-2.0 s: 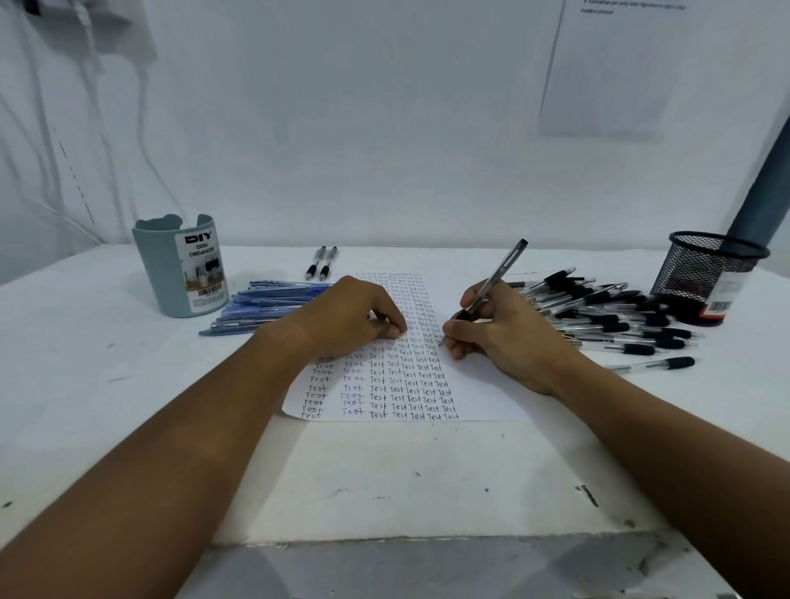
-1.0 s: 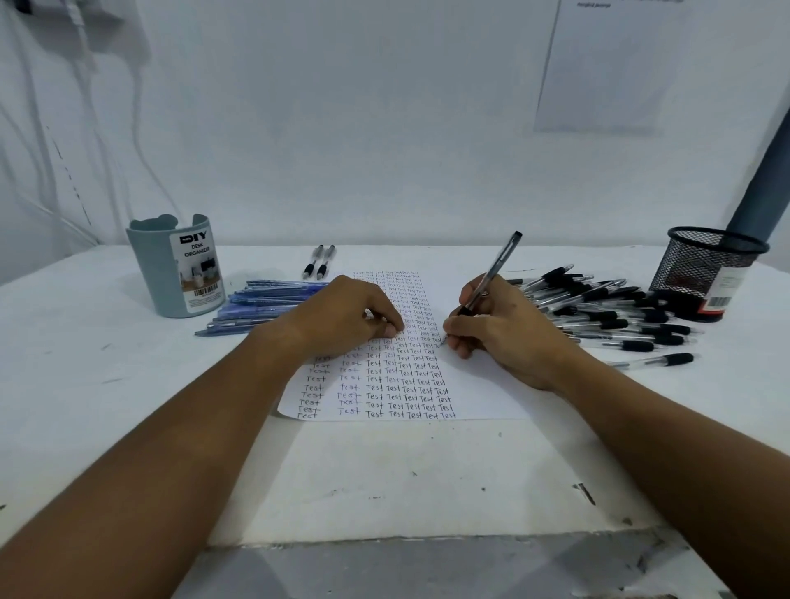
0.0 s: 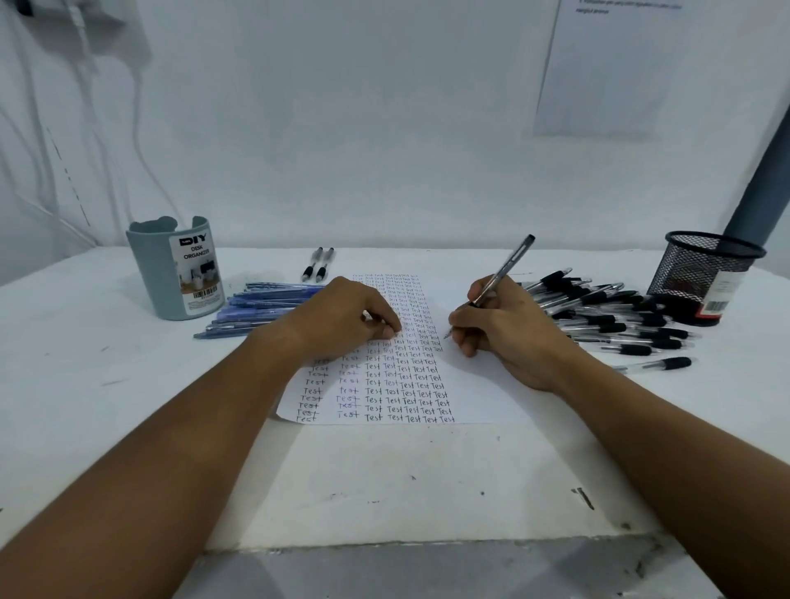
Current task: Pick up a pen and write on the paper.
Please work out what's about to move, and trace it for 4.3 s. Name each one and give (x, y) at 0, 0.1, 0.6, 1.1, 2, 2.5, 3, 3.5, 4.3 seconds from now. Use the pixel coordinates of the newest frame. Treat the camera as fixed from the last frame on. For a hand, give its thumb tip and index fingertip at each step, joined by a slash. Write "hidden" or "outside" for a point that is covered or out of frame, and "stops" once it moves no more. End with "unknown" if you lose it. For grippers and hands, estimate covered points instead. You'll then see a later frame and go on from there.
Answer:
clear pen with black grip: (491, 284) (493, 273) (486, 268) (469, 273) (317, 260) stops
clear pen with black grip: (649, 366) (649, 366) (649, 366) (649, 366) (649, 366) (649, 366) (581, 354) (491, 278) (504, 301)
left hand: (393, 330)/(404, 325) (387, 319)/(398, 314) (387, 307)/(393, 299) (412, 299)/(407, 303) (299, 266)/(295, 275) (333, 255)/(337, 265) (395, 298)/(399, 296) (393, 307)/(397, 305) (399, 331)/(405, 325)
right hand: (453, 316)/(471, 297) (460, 276)/(469, 284) (474, 256)/(488, 258) (451, 265)/(468, 268) (451, 280)/(444, 265) (566, 350)/(529, 352) (519, 326)/(496, 315) (478, 276)/(471, 272) (504, 267)/(507, 291)

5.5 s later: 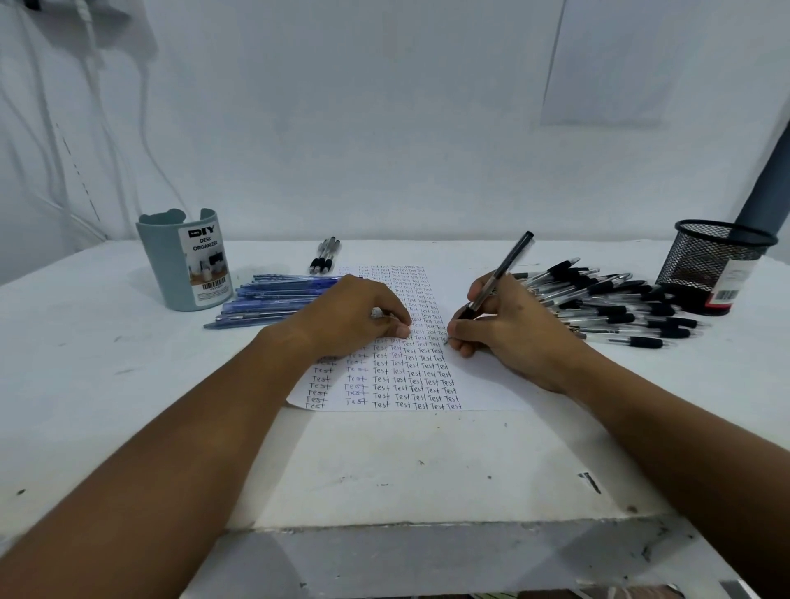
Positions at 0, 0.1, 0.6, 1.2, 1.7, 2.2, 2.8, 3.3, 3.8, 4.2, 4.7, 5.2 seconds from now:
clear pen with black grip: (491, 287) (490, 288) (491, 286) (493, 285) (497, 286) (492, 249) (500, 253) (471, 267) (305, 244) (311, 250) stops
clear pen with black grip: hidden hidden hidden hidden hidden hidden hidden hidden (510, 293) (492, 292) (478, 307) (475, 253)
left hand: (412, 332)/(416, 323) (412, 332)/(416, 323) (411, 332)/(415, 322) (411, 331)/(415, 322) (411, 331)/(415, 322) (384, 297)/(396, 292) (407, 306)/(410, 297) (416, 296)/(412, 300) (290, 250)/(286, 265) (290, 255)/(286, 264) (293, 262)/(290, 265) (339, 250)/(336, 246)
right hand: (453, 328)/(473, 301) (454, 329)/(474, 301) (455, 329)/(473, 299) (457, 329)/(473, 297) (459, 327)/(477, 297) (484, 236)/(471, 264) (491, 249)/(512, 241) (465, 255)/(495, 251) (505, 296)/(485, 287) (477, 287)/(462, 285) (463, 295)/(452, 294) (469, 248)/(449, 221)

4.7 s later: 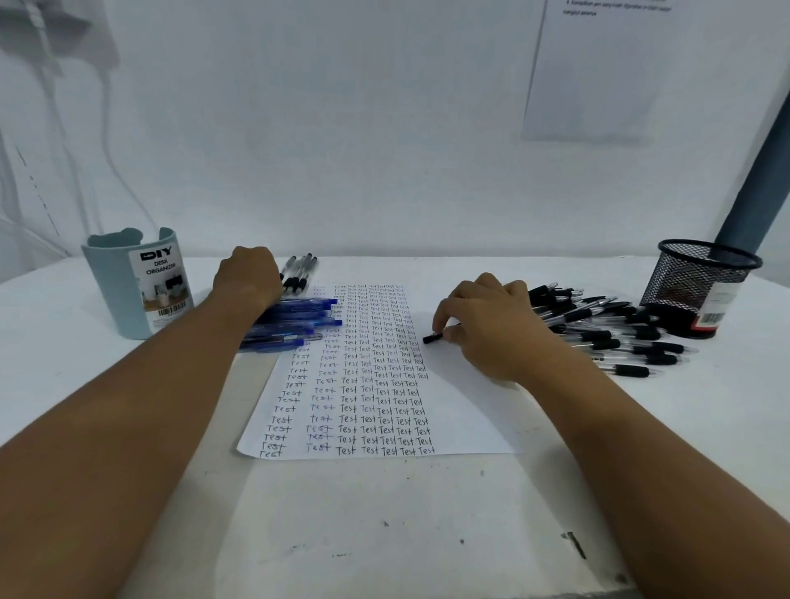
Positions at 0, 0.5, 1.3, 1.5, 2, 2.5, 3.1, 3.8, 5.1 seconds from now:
clear pen with black grip: (457, 332) (451, 277) (480, 299) (479, 315) (472, 321) (473, 324) (471, 320) (474, 318) (485, 286)
left hand: (263, 283)/(259, 286) (310, 271)/(308, 266) (363, 331)/(373, 324) (381, 347)/(389, 337) (384, 356)/(395, 353) (384, 356)/(395, 353) (382, 357)/(394, 353) (383, 357)/(395, 354) (367, 338)/(376, 332)
right hand: (441, 320)/(429, 318) (446, 272)/(424, 242) (466, 276)/(475, 292) (436, 348)/(455, 321) (432, 359)/(445, 340) (432, 357)/(447, 340) (433, 359)/(448, 343) (436, 355)/(451, 340) (476, 282)/(470, 289)

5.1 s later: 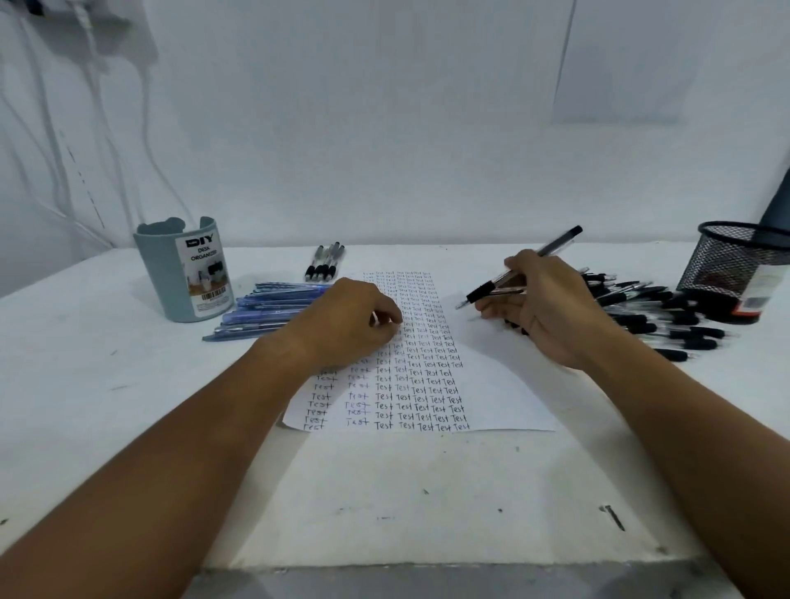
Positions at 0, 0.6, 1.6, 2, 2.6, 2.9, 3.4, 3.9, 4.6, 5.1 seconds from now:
clear pen with black grip: (518, 268) (485, 280) (320, 255) (323, 252) (321, 255) stops
clear pen with black grip: hidden hidden (490, 302) (466, 295) (474, 280) (478, 271) (534, 255) (515, 303) (510, 307) (509, 307)
left hand: (398, 321)/(406, 316) (426, 310)/(426, 310) (297, 270)/(295, 278) (301, 267)/(297, 272) (332, 259)/(334, 260) (375, 283)/(376, 276) (392, 317)/(402, 310) (415, 343)/(419, 332) (415, 347)/(425, 341) (416, 349)/(424, 340)
right hand: (507, 266)/(501, 273) (483, 269)/(503, 265) (492, 303)/(470, 292) (472, 301)/(447, 288) (459, 285)/(428, 253) (480, 279)/(450, 244) (513, 249)/(534, 246) (475, 338)/(492, 309) (468, 350)/(490, 321) (467, 348)/(486, 323)

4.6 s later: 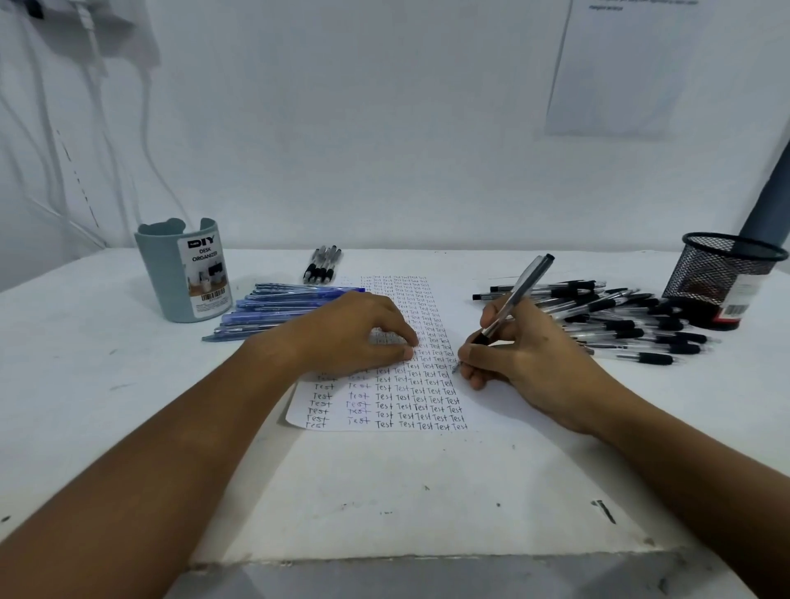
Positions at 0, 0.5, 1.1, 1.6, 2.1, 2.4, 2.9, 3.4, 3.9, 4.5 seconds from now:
clear pen with black grip: (506, 311) (505, 311) (511, 309) (513, 311) (510, 309) (516, 287) (494, 282) (480, 289) (328, 248) (326, 253)
left hand: (414, 349)/(423, 343) (414, 351)/(422, 343) (414, 351)/(424, 343) (415, 350)/(424, 343) (414, 348)/(423, 341) (398, 328)/(405, 324) (392, 326)/(401, 318) (420, 317)/(418, 318) (308, 258)/(303, 277) (304, 268)/(302, 273)
right hand: (465, 353)/(487, 324) (464, 351)/(483, 326) (470, 351)/(487, 325) (471, 350)/(491, 323) (469, 351)/(486, 326) (488, 283)/(491, 294) (507, 254)/(505, 269) (485, 268)/(502, 268) (520, 315)/(507, 304) (516, 309)/(494, 303)

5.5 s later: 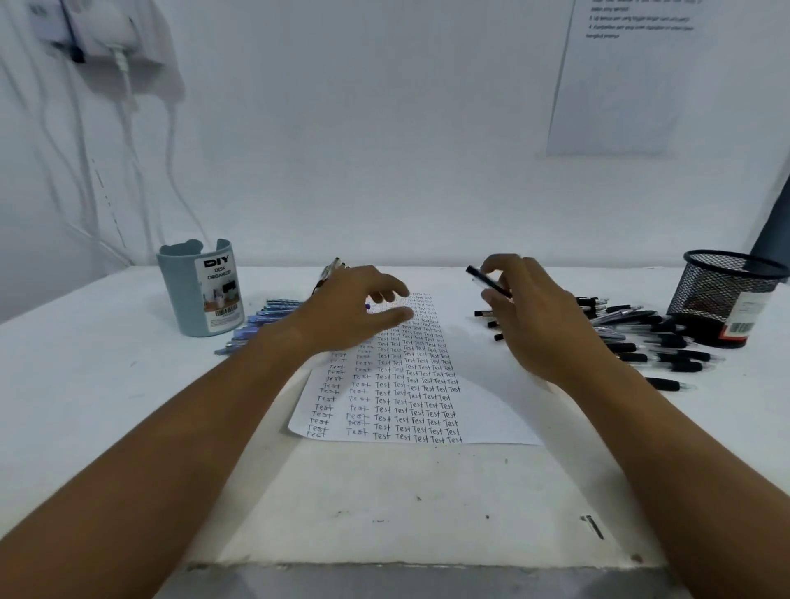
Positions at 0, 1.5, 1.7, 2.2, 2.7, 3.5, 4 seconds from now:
clear pen with black grip: (509, 294) (506, 327) (504, 329) stops
left hand: (410, 308)/(408, 292) (420, 374)/(422, 363) stops
right hand: (489, 288)/(479, 264) (471, 347)/(483, 335) (468, 371)/(484, 344) (465, 375)/(483, 350) (469, 373)/(486, 347) stops

